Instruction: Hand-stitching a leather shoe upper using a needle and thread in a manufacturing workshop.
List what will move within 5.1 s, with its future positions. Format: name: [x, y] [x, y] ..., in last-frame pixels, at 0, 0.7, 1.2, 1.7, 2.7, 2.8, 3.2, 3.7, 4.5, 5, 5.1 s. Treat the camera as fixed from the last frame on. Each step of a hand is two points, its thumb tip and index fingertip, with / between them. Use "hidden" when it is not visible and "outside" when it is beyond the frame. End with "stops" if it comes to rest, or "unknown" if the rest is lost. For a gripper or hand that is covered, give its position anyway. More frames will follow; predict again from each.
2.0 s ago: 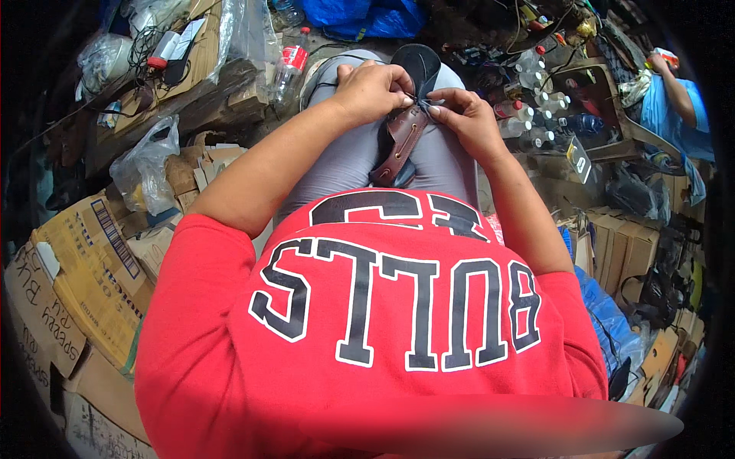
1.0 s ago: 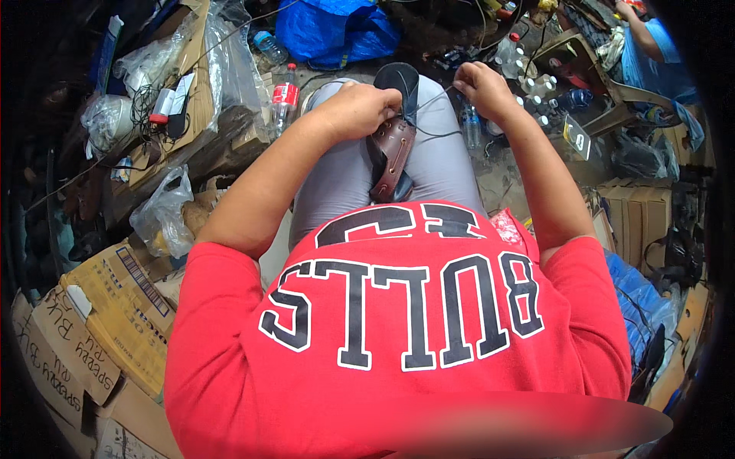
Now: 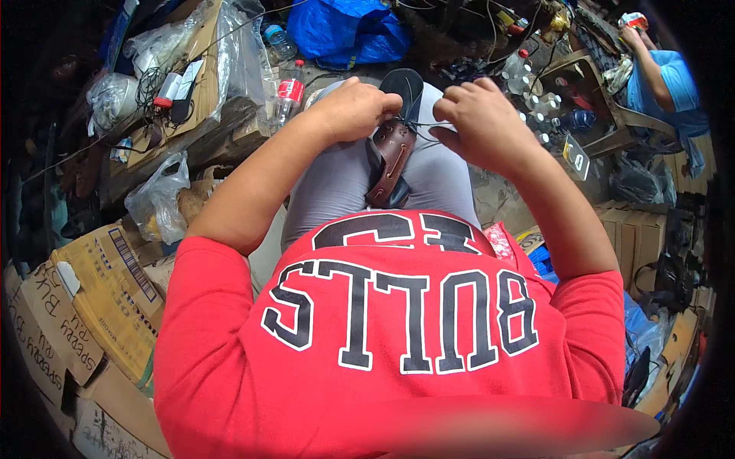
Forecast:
black stitching thread with needles: [423, 125] [408, 121] [398, 123] [407, 117] [401, 116] [401, 114] [414, 114] [412, 119] [413, 123] [406, 114] [404, 114]
left hand: [385, 117]/[385, 113] [275, 109]/[276, 104] [341, 130]/[343, 147] [79, 90]/[75, 83] [190, 92]/[182, 87] [279, 80]/[279, 52] [398, 114]/[403, 89] [402, 118]/[400, 110] [397, 122]/[410, 118] [395, 119]/[408, 109] [395, 119]/[406, 106]
right hand: [442, 128]/[449, 118] [482, 128]/[473, 122] [420, 119]/[417, 123] [609, 225]/[612, 218] [537, 142]/[530, 139] [519, 129]/[511, 117] [431, 109]/[424, 105] [435, 121]/[423, 115] [431, 133]/[418, 125] [419, 123]/[418, 122] [415, 121]/[413, 120]

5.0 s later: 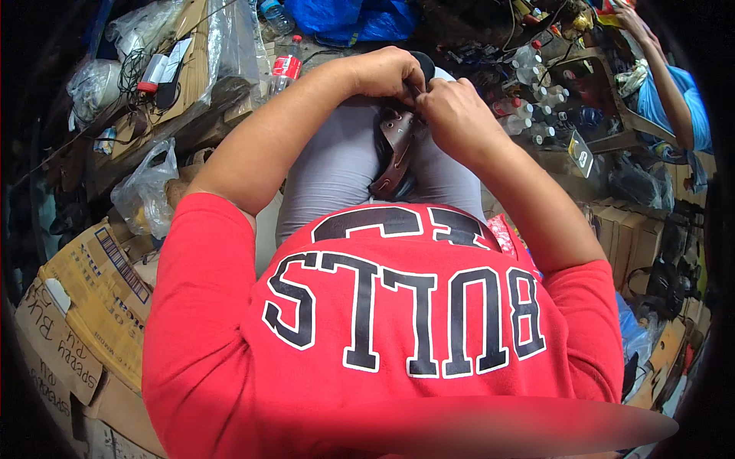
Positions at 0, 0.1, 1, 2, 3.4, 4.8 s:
black sandal with brown leather strap: [399, 124] [398, 125] [401, 125] [423, 138] [410, 132] [412, 130]
black stitching thread with needles: [416, 101] [414, 102] [425, 108] [334, 122] [443, 132] [436, 123]
left hand: [404, 105]/[418, 95] [404, 105]/[415, 92] [303, 29]/[299, 65] [413, 176]/[417, 132] [423, 102]/[429, 94] [397, 95]/[403, 75]
right hand: [430, 113]/[429, 112] [426, 110]/[424, 108] [518, 73]/[518, 103] [440, 106]/[446, 95] [468, 132]/[458, 122] [446, 128]/[440, 116]

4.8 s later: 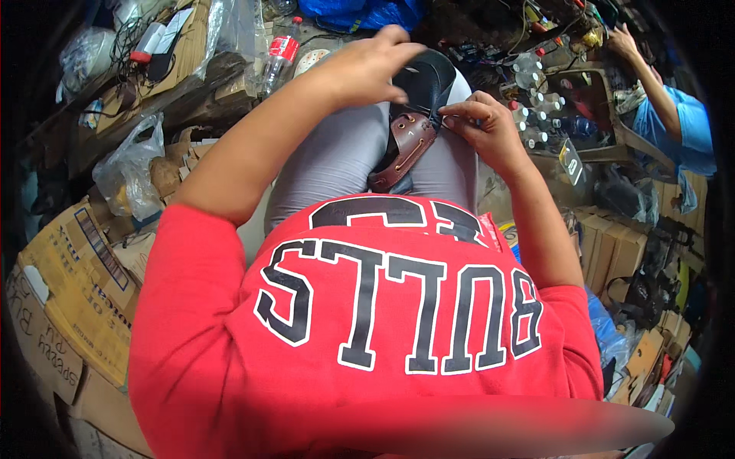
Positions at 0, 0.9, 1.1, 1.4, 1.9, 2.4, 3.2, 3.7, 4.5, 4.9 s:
black stitching thread with needles: [439, 118] [426, 110] [425, 110] [425, 110] [424, 110] [427, 111] [440, 112] [433, 111] stops
left hand: [402, 86]/[411, 66] [395, 104]/[407, 100] [397, 107]/[409, 103] [407, 105]/[418, 102] [404, 110]/[406, 100] [397, 101]/[388, 95] [406, 101]/[407, 97] [297, 90]/[303, 85] unknown
right hand: [448, 124]/[444, 111] [464, 122]/[439, 110] [466, 122]/[438, 108] [459, 121]/[433, 110] [436, 118]/[430, 106] [449, 114]/[451, 113] [484, 99]/[484, 91] [495, 121]/[496, 120] [592, 199]/[592, 192] [513, 147]/[515, 124]

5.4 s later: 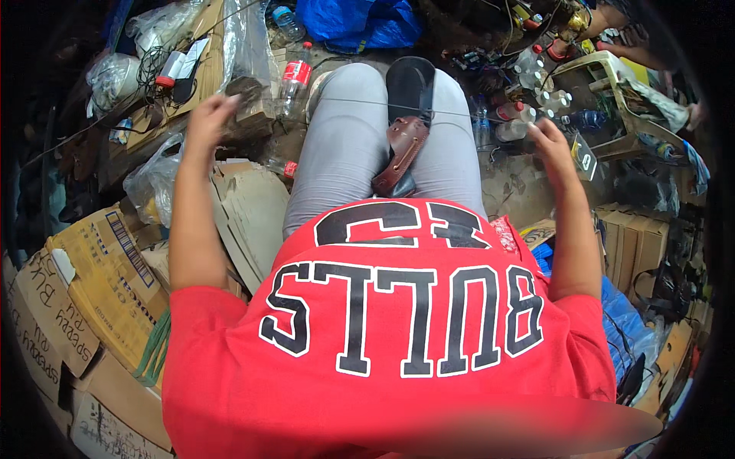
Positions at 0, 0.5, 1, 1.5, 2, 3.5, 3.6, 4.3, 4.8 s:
black stitching thread with needles: [427, 111] [428, 110] [429, 115] [428, 119] [427, 116] [434, 115] [434, 115] [445, 122] [438, 119]
left hand: [234, 97]/[235, 110] [379, 91]/[379, 69] [422, 109]/[424, 93] [410, 116]/[425, 111] [412, 90]/[420, 61] [333, 56]/[337, 57] [354, 65]/[355, 54] [432, 102]/[425, 70] [425, 96]/[425, 89]
right hand: [530, 125]/[530, 132] [458, 105]/[453, 97] [446, 117]/[438, 109] [447, 127]/[437, 122] [434, 117]/[435, 112] [499, 121]/[496, 119] [499, 119]/[498, 113] [467, 135]/[476, 136] [455, 118]/[443, 109]

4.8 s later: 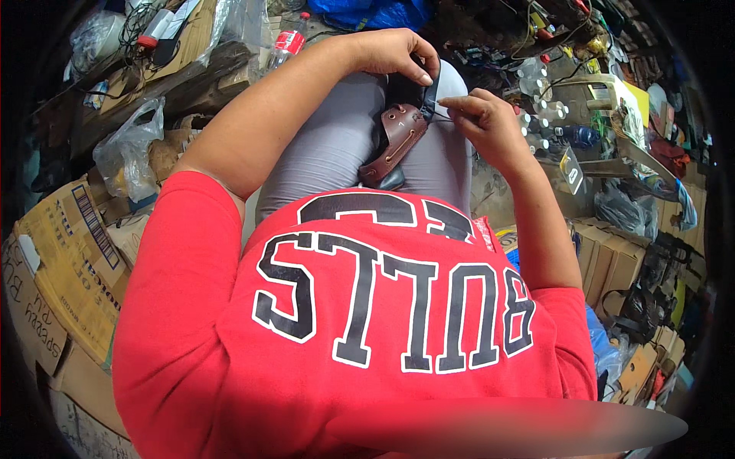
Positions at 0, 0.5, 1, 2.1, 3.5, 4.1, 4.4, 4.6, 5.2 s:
black stitching thread with needles: [438, 114] [437, 111] [436, 108] [423, 100] [421, 97] [420, 99] [421, 100] [423, 100] [439, 113]
left hand: [427, 87]/[428, 79] [424, 93]/[435, 84] [419, 96]/[434, 83] [395, 99]/[409, 93] [403, 88]/[396, 83] [401, 99]/[402, 90] [411, 103]/[408, 95] [406, 100]/[400, 92] [413, 97]/[413, 94]
right hand: [455, 115]/[445, 104] [451, 113]/[444, 103] [452, 106]/[443, 97] [457, 110]/[438, 101] [450, 111]/[437, 98] [433, 109]/[428, 94] [430, 103]/[429, 94] [438, 104]/[440, 101] [481, 96]/[485, 94]

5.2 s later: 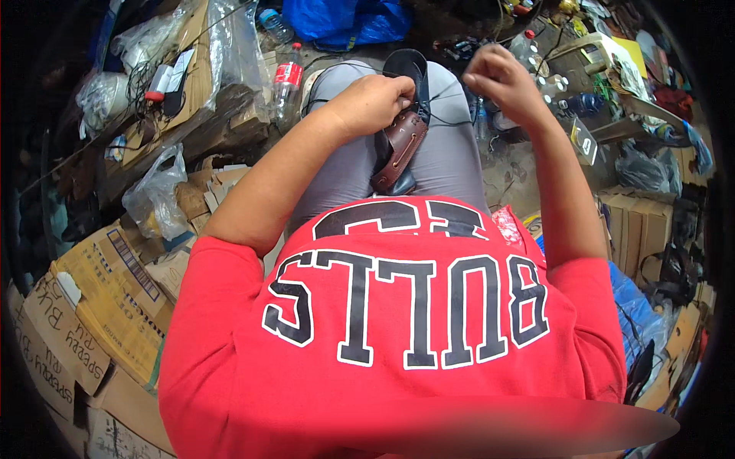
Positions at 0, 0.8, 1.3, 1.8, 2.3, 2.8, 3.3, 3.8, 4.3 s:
black stitching thread with needles: [434, 112] [426, 106] [432, 130] [418, 102] [425, 106] [422, 100] [421, 102] stops
left hand: [406, 102]/[407, 100] [325, 107]/[329, 104] [416, 145]/[407, 152] [42, 142]/[36, 148] [374, 107]/[384, 75] [339, 107]/[344, 109] [181, 124]/[174, 117] [407, 97]/[405, 78] [413, 106]/[419, 97]
right hand: [469, 86]/[473, 84] [466, 103]/[463, 100] [431, 76]/[433, 96] [624, 202]/[627, 196] [437, 113]/[444, 120] [458, 103]/[470, 112] [546, 111]/[538, 112] [439, 95]/[435, 90] [439, 108]/[432, 102]

